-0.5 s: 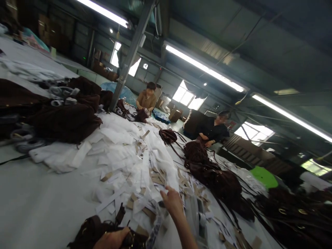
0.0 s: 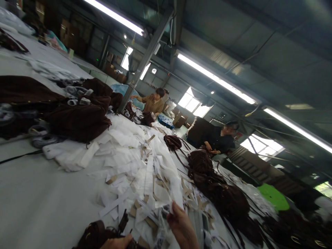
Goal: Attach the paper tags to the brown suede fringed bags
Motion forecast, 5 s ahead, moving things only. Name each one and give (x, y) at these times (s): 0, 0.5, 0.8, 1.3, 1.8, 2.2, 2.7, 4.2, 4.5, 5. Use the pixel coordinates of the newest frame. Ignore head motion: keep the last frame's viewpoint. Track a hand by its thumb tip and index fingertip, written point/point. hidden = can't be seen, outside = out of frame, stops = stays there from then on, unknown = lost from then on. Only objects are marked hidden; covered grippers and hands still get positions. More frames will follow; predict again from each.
white translucent paper sleeve: (167, 210) outside outside outside outside outside outside outside outside outside
right hand: (166, 204)/(167, 204) outside outside outside outside outside outside outside outside outside

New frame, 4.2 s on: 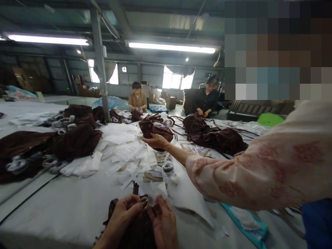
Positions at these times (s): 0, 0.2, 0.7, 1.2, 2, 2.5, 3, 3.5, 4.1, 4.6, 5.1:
brown suede fringed bag: (136, 232) (136, 230) (138, 227) (137, 227) (132, 220) (135, 213) (137, 216) (133, 211) stops
white translucent paper sleeve: (155, 194) (154, 196) (149, 197) (148, 194) (149, 176) (145, 175) (143, 182) (146, 180) (141, 179) (140, 178) (139, 182)
left hand: (144, 201)/(141, 205) (144, 202)/(142, 206) (140, 204)/(143, 190) (141, 206)/(143, 201) (138, 190)/(141, 178) (139, 186)/(141, 182) (136, 194)/(138, 176) (133, 191)/(135, 173) (131, 179)/(130, 181) (132, 184)/(131, 179) (131, 187)/(131, 189)
right hand: (159, 195)/(159, 197) (157, 195)/(154, 196) (152, 197)/(146, 198) (147, 197)/(141, 201) unknown

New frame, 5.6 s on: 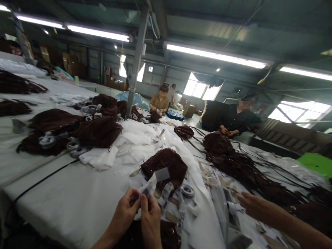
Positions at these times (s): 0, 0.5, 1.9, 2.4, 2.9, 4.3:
brown suede fringed bag: (143, 237) (137, 234) (145, 236) (143, 238) (142, 238) (138, 248)
white translucent paper sleeve: (152, 183) (149, 191) (145, 190) (144, 190) (142, 191) (142, 203)
left hand: (144, 196)/(142, 197) (137, 201)/(137, 197) (137, 192)/(135, 195) (137, 196)/(137, 197) (132, 200)/(129, 192) (133, 216)/(135, 215)
right hand: (145, 193)/(141, 196) (148, 189)/(145, 192) (142, 198)/(140, 194) (143, 199)/(139, 198) (141, 201)/(137, 205) (140, 207)/(137, 213)

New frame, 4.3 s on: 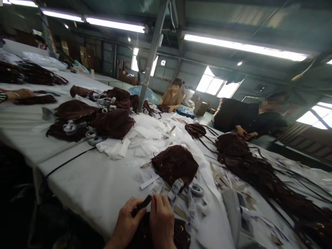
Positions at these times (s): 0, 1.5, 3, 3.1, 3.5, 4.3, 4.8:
brown suede fringed bag: (149, 235) (146, 238) (154, 236) (155, 237) (161, 238) (158, 243) (158, 241)
white translucent paper sleeve: (154, 195) (151, 194) (166, 191) (166, 193) (172, 194) (173, 188) (173, 185)
left hand: (145, 206)/(147, 205) (136, 213)/(133, 198) (143, 214)/(142, 215) (145, 212)/(145, 206) (144, 210)/(145, 213) (148, 196)/(149, 190) (154, 191)/(156, 195)
right hand: (153, 199)/(149, 203) (144, 212)/(139, 218) (169, 180)/(169, 179) (169, 183)/(168, 183) (192, 179)/(190, 175) (199, 172)/(196, 173) (191, 163)/(190, 164)

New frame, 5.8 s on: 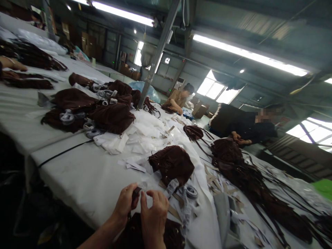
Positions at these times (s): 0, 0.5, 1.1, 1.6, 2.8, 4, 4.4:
brown suede fringed bag: (148, 234) (147, 234) (143, 235) (144, 233) (132, 232) (132, 228) (127, 229)
white translucent paper sleeve: (145, 188) (143, 187) (145, 192) (139, 193) (132, 187) (131, 189) (136, 191)
left hand: (137, 182)/(135, 195) (137, 184)/(136, 197) (138, 199)/(139, 204) (135, 195)/(136, 197) (125, 199)/(128, 199) (127, 199)/(127, 197) (124, 206)/(128, 200)
right hand: (145, 192)/(146, 193) (147, 192)/(145, 191) (145, 202)/(141, 204) (138, 199)/(140, 195) (135, 198)/(130, 202) (129, 203)/(124, 207) (135, 201)/(133, 203)

